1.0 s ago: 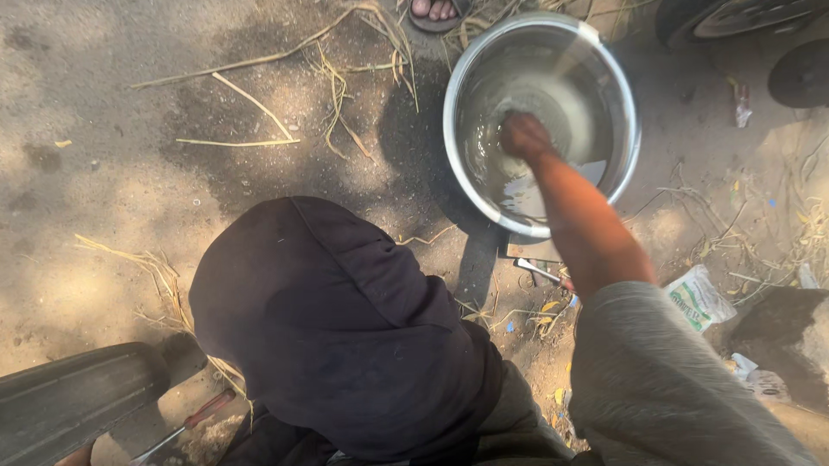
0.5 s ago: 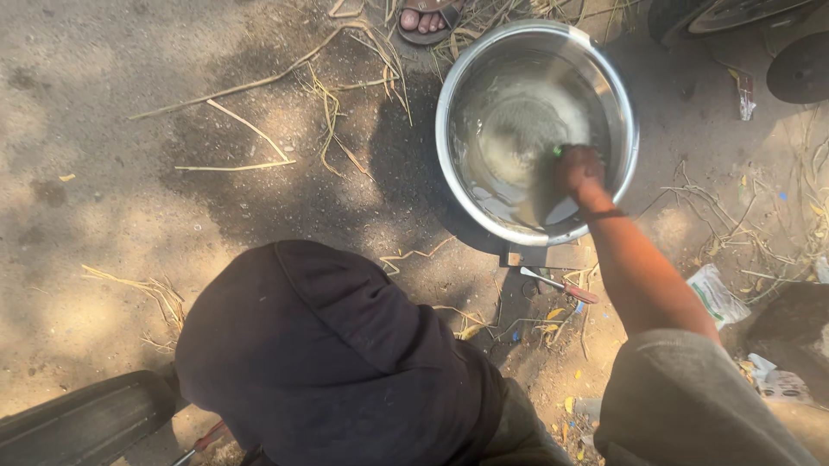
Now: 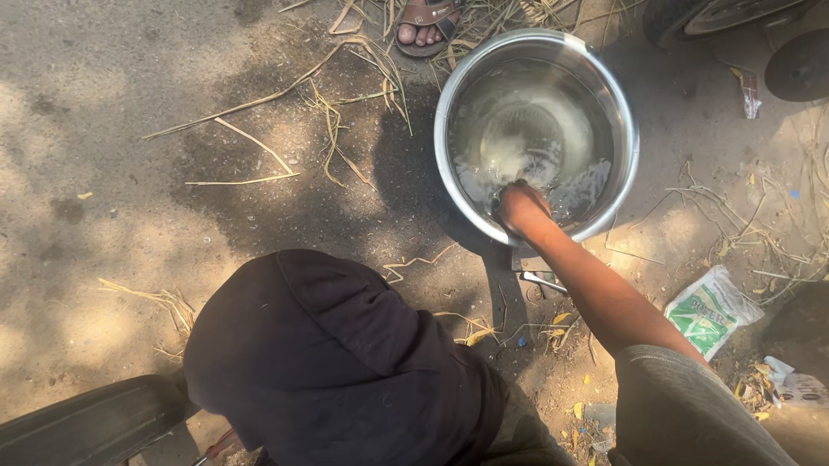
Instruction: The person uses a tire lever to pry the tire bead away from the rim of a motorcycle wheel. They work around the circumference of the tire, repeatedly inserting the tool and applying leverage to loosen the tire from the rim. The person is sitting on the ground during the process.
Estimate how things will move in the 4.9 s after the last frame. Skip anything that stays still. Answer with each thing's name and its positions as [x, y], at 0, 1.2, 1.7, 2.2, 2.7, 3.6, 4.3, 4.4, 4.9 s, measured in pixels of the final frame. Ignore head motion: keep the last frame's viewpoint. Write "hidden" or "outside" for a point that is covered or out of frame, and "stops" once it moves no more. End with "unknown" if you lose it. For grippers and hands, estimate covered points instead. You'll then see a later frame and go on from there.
small green-handled tool: hidden hidden outside outside outside hidden [90, 410] [82, 415] [44, 436]

